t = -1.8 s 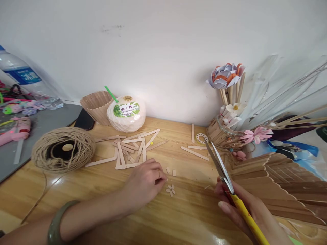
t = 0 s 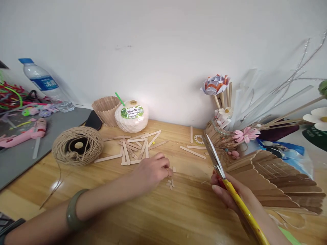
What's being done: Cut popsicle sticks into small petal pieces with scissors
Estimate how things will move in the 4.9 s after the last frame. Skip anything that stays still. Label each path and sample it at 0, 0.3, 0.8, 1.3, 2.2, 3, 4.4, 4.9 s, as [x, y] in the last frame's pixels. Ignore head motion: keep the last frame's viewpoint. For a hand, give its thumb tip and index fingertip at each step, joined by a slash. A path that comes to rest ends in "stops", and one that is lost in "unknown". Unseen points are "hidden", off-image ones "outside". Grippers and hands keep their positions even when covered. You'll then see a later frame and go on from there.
scissors with yellow and red handles: [222, 176] [223, 175] [282, 180] [238, 189] [219, 194] [222, 196] [227, 200] [224, 195]
small popsicle stick piece: [174, 169] [183, 164] [201, 154] [197, 158] [208, 177] [206, 176] [204, 172] [201, 166]
left hand: [167, 170]/[173, 175] [170, 174]/[166, 178] [201, 158]/[208, 154] [205, 164]/[199, 158] [213, 178]/[205, 174] [211, 178]/[204, 176] [210, 178]/[205, 175] [206, 168]/[202, 167]
right hand: [208, 183]/[216, 191] [209, 183]/[218, 191] [255, 182]/[254, 198] [227, 201]/[225, 203] [213, 216]/[202, 186] [224, 221]/[211, 208] [231, 228]/[212, 208] [229, 221]/[216, 213]

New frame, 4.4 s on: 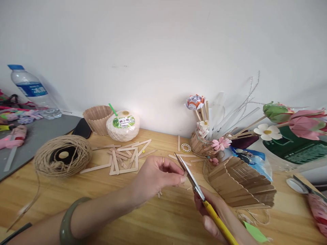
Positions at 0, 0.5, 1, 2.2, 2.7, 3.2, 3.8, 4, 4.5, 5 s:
scissors with yellow and red handles: [202, 197] [201, 195] [200, 195] [200, 196] [201, 196] [197, 186] [199, 183] [207, 179] [232, 176] [239, 177]
small popsicle stick piece: [185, 175] [183, 170] [184, 172] [185, 173] [184, 172] [176, 164] [165, 156] hidden hidden hidden
left hand: [189, 179]/[185, 177] [186, 171]/[183, 170] [186, 173]/[181, 174] [188, 173]/[182, 176] [187, 174]/[181, 175] [178, 166]/[176, 167] [167, 159]/[166, 161] [159, 163]/[161, 163] [180, 169]/[183, 165] outside/[208, 203]
right hand: [202, 218]/[192, 208] [203, 215]/[196, 213] [204, 215]/[186, 197] [199, 215]/[191, 205] [200, 216]/[198, 213] [195, 196]/[200, 209] [192, 194]/[197, 201] [204, 185]/[205, 200] [227, 177]/[218, 190] [238, 180]/[223, 194]

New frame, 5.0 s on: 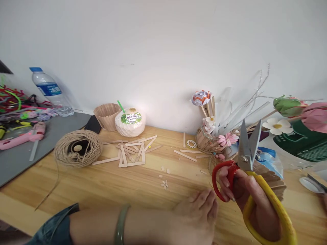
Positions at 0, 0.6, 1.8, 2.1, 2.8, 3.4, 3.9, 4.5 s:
scissors with yellow and red handles: [246, 168] [234, 163] [260, 163] [268, 163] [267, 164] outside outside [323, 173]
left hand: outside/[214, 197] [171, 217]/[173, 179] [178, 200]/[181, 172] [185, 184]/[183, 163] [174, 160]/[176, 161] [208, 194]/[206, 177] [208, 176]/[207, 178] [197, 157]/[201, 156]
right hand: [245, 171]/[230, 185] [232, 169]/[220, 178] unknown

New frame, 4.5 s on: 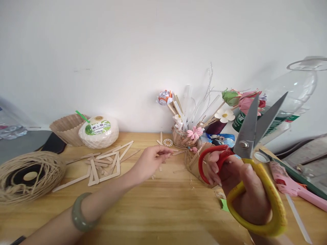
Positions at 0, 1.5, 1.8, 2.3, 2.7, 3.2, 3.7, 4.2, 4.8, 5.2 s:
scissors with yellow and red handles: [243, 152] [184, 170] [180, 177] [178, 179] [177, 179] [179, 180] stops
small popsicle stick piece: [170, 154] [159, 152] [159, 154] [163, 162] [164, 162] [162, 163] [160, 162] [159, 159] stops
left hand: [169, 155]/[173, 153] [161, 154]/[158, 151] [164, 157]/[158, 156] [167, 161]/[161, 162] [167, 162]/[162, 163] [166, 161]/[161, 163] [165, 164]/[161, 163] [160, 163]/[160, 162] [157, 162]/[159, 162] [156, 162]/[158, 162]
right hand: [243, 160]/[217, 175] [178, 179]/[179, 187] [175, 191]/[173, 190] [173, 193]/[171, 191] [171, 195]/[174, 195] [173, 197]/[178, 198] [174, 199]/[180, 200] [174, 196]/[184, 196] [172, 198]/[185, 198] [170, 198]/[185, 198]

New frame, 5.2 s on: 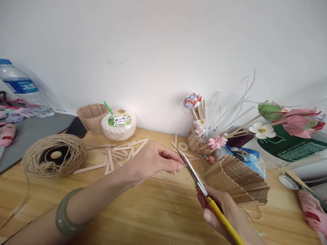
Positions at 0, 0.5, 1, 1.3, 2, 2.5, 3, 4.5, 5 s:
scissors with yellow and red handles: [205, 194] [207, 191] [209, 188] [208, 188] [205, 190] [202, 189] [204, 190] [217, 176] [212, 175]
small popsicle stick piece: [185, 165] [183, 161] [182, 157] [186, 157] [192, 164] [189, 165] [190, 166] hidden hidden
left hand: [184, 168]/[186, 169] [183, 162]/[181, 162] [185, 159]/[182, 156] [186, 155]/[183, 156] [193, 164]/[191, 166] [191, 168]/[189, 168] [192, 168]/[193, 168] [160, 189]/[162, 192] [160, 180]/[162, 182]
right hand: [200, 211]/[208, 213] [205, 211]/[210, 211] [207, 201]/[209, 209] [206, 201]/[204, 208] [204, 203]/[198, 204] [198, 204]/[193, 201] [199, 204]/[198, 202] [214, 183]/[211, 198] [210, 183]/[209, 198]

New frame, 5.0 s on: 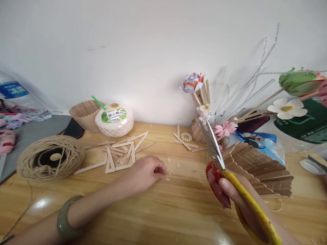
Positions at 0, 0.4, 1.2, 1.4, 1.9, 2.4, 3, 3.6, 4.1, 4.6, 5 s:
scissors with yellow and red handles: [221, 168] [220, 169] [212, 181] [209, 185] [210, 186] [209, 187] [208, 188] [207, 187] [207, 186] [207, 186] [219, 170]
small popsicle stick piece: [168, 179] [168, 179] [187, 152] [191, 155] [191, 158] [191, 159] [190, 160] [189, 156] [188, 157] [187, 156] [174, 171]
left hand: [163, 175]/[166, 176] [166, 177]/[168, 180] [190, 151]/[186, 152] [194, 154]/[190, 156] [194, 158]/[191, 159] [192, 159]/[191, 161] [192, 161]/[190, 163] [192, 156]/[189, 159] [191, 158]/[188, 161] [191, 157]/[188, 160] [174, 174]/[174, 176]
right hand: [219, 178]/[219, 193] [216, 179]/[215, 191] [210, 198]/[207, 200] [209, 208]/[202, 198] [209, 210]/[202, 201] [206, 207]/[202, 202] [199, 202]/[207, 203] [206, 206]/[202, 204] [203, 205]/[204, 202] [200, 204]/[210, 205] [217, 180]/[218, 198]

